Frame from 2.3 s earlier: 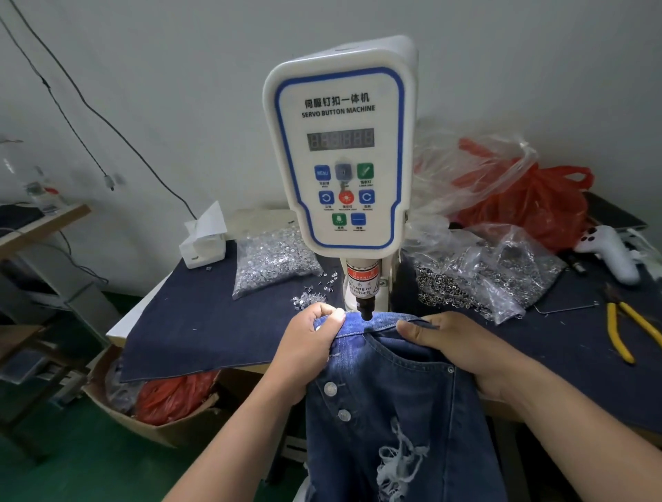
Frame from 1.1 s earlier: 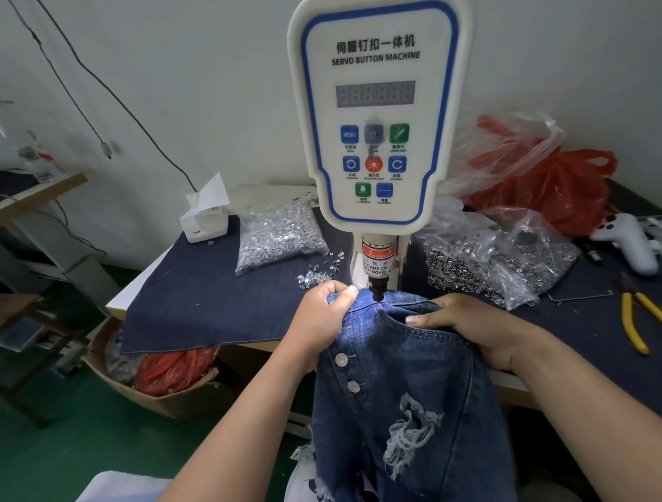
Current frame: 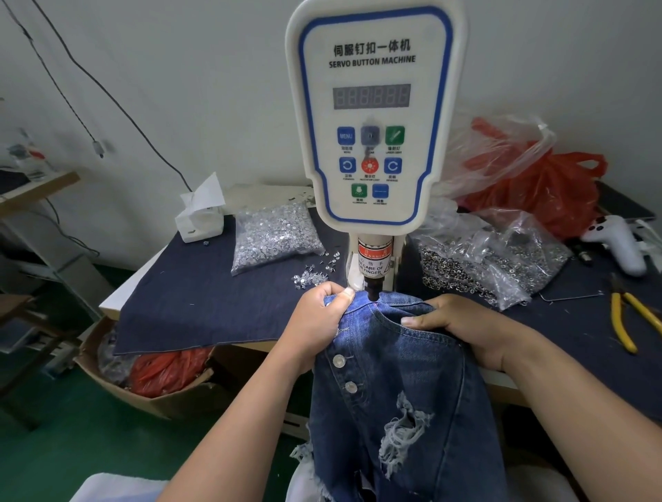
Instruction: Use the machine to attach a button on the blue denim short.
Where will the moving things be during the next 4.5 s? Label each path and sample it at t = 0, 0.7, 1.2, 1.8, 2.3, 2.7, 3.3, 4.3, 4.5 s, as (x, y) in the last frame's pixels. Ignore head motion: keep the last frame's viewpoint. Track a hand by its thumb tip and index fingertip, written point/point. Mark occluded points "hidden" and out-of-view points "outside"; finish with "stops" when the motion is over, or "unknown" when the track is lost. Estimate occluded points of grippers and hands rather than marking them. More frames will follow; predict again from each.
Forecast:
blue denim shorts: (403, 398) (403, 396) (396, 412) (413, 430) (404, 432) (366, 407) (336, 396) stops
left hand: (351, 287)/(353, 302) (353, 287)/(353, 305) (380, 313)/(371, 326) (358, 351)/(346, 356) (364, 375)/(333, 378) (336, 315)/(336, 314) (295, 276)/(316, 299) (297, 282)/(312, 301) (297, 282)/(312, 301)
right hand: (402, 328)/(391, 327) (402, 331)/(391, 329) (388, 337)/(397, 348) (480, 378)/(455, 371) (454, 323)/(478, 335) (453, 278)/(466, 298) (467, 265)/(471, 262) (444, 272)/(453, 273) (443, 273)/(455, 279)

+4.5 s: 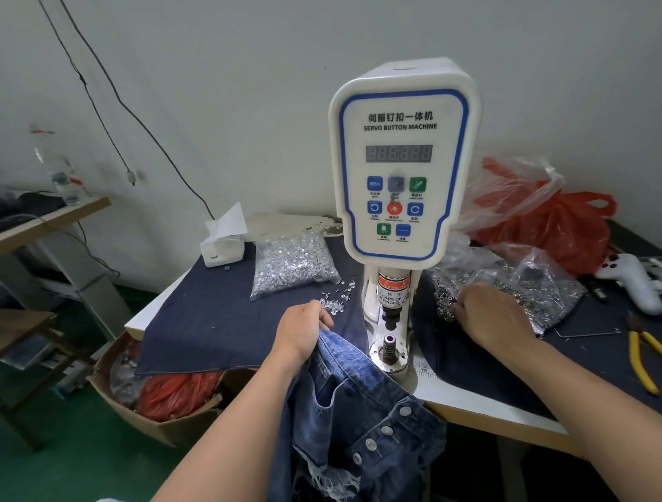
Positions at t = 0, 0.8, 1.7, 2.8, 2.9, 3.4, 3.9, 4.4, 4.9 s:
blue denim shorts: (352, 424) (353, 421) (351, 429) (407, 441) (416, 443) (419, 442) (419, 445) (421, 445) (416, 451)
small metal button cap: hidden (458, 298) (394, 328) hidden hidden hidden hidden hidden hidden
small silver rivet tack: hidden hidden hidden hidden hidden hidden (301, 302) (313, 302) (387, 334)
left hand: (315, 309)/(329, 328) (315, 311)/(330, 328) (317, 310)/(331, 329) (308, 307)/(312, 312) (302, 308)/(303, 304) (308, 306)/(312, 303) (291, 299)/(306, 297) (309, 300)/(312, 298) (383, 333)/(387, 333)
right hand: (457, 305)/(469, 312) (461, 298)/(469, 323) (390, 327)/(386, 336) (419, 362)/(439, 383) (416, 367)/(439, 387) stops

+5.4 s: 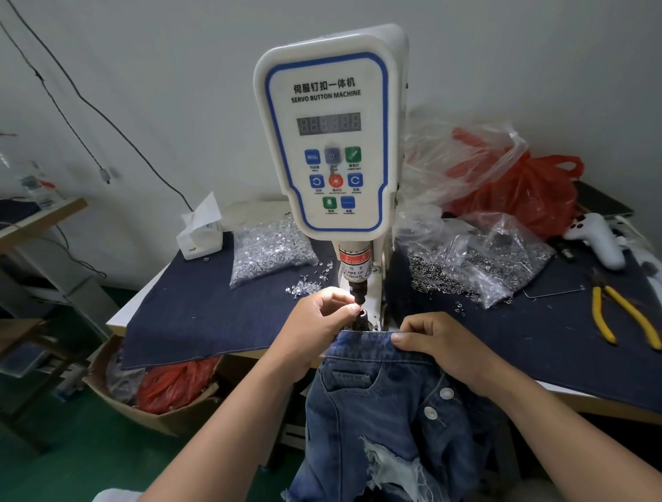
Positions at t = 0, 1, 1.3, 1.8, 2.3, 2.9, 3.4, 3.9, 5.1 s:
blue denim shorts: (389, 414) (390, 417) (392, 423) (368, 426) (369, 388) stops
left hand: (358, 308)/(357, 309) (348, 304)/(350, 308) (367, 358)/(353, 332) (340, 346)/(357, 343) (329, 298)/(336, 316) (326, 307)/(329, 317) (331, 308)/(330, 315) (341, 331)/(330, 318) (343, 332)/(330, 317)
right hand: (387, 337)/(406, 354) (388, 336)/(401, 357) (382, 346)/(397, 364) (386, 360)/(408, 373) (380, 305)/(408, 319) (382, 301)/(398, 319) (377, 322)/(391, 325) stops

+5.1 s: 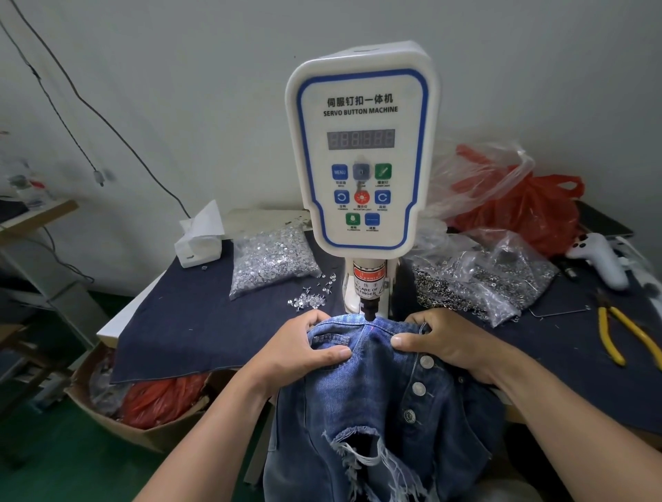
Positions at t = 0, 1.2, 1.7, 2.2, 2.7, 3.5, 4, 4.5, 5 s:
blue denim shorts: (380, 412) (372, 412) (383, 443) (384, 427) (330, 403) (328, 403) (327, 408) (325, 416) (345, 433)
small silver rivet tack: hidden hidden hidden hidden hidden hidden hidden (308, 312) (341, 330)
left hand: (352, 349)/(337, 333) (342, 329)/(339, 326) (366, 395)/(354, 401) (332, 350)/(344, 346) (298, 305)/(288, 305) (287, 302)/(289, 303) (298, 303)/(300, 301) (309, 312)/(311, 309) (338, 330)/(341, 330)
right hand: (387, 339)/(400, 343) (381, 315)/(410, 336) (401, 364)/(393, 376) (425, 331)/(434, 352) (447, 298)/(453, 302) (418, 299)/(422, 317) (375, 313)/(381, 324) (372, 313)/(368, 328) (374, 315)/(367, 326)

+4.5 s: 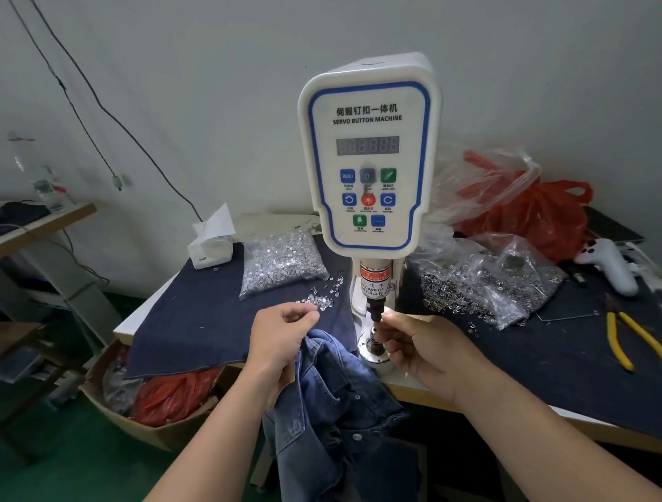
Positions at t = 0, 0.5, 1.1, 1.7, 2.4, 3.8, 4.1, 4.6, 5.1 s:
blue denim shorts: (331, 414) (351, 430) (375, 434) (389, 429) (385, 430) (408, 425) (412, 412) (411, 403) (411, 405)
small silver rivet tack: (316, 313) (348, 330) (378, 330) (378, 327) (377, 330) hidden hidden hidden hidden
left hand: (316, 313)/(318, 309) (345, 331)/(347, 330) (374, 325)/(375, 324) (381, 327)/(378, 329) (355, 322)/(364, 323) (354, 343)/(369, 352) (367, 314)/(372, 335) (371, 314)/(362, 328) (364, 316)/(367, 327)
right hand: (378, 314)/(375, 328) (380, 315)/(373, 326) (447, 305)/(432, 321) (446, 306)/(430, 323) (423, 313)/(412, 332) (401, 353)/(409, 370) (409, 323)/(405, 340) (412, 332)/(411, 339) (414, 334)/(413, 341)

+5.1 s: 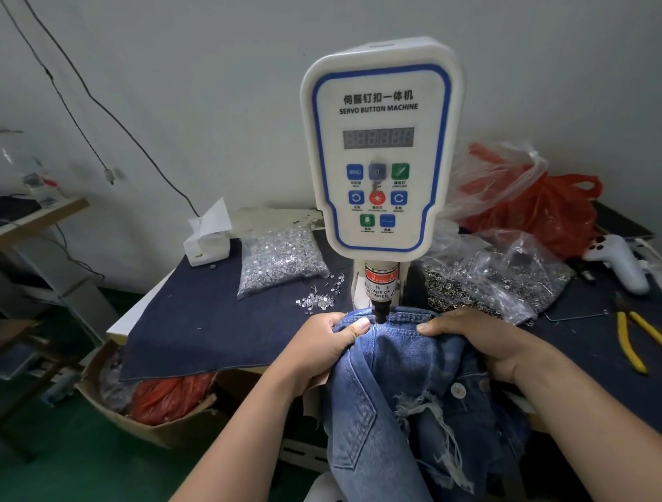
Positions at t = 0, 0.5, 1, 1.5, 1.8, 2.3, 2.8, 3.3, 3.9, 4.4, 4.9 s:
blue denim shorts: (416, 409) (417, 409) (418, 410) (418, 410) (419, 411) (419, 409) (402, 422) (326, 412) (319, 411) stops
left hand: (368, 318)/(371, 329) (368, 320)/(366, 330) (364, 332)/(367, 328) (364, 328)/(367, 326) (365, 328)/(367, 326) (364, 330)/(367, 328) (350, 344)/(366, 347) (300, 308)/(293, 323) (308, 310)/(308, 310) stops
right hand: (420, 337)/(418, 344) (421, 339)/(423, 346) (421, 340)/(420, 347) (421, 337)/(421, 347) (421, 338)/(420, 346) (420, 335)/(418, 344) (400, 349)/(398, 365) (473, 307)/(473, 305) (474, 301)/(476, 304) (474, 302)/(473, 305) (459, 304)/(459, 299)

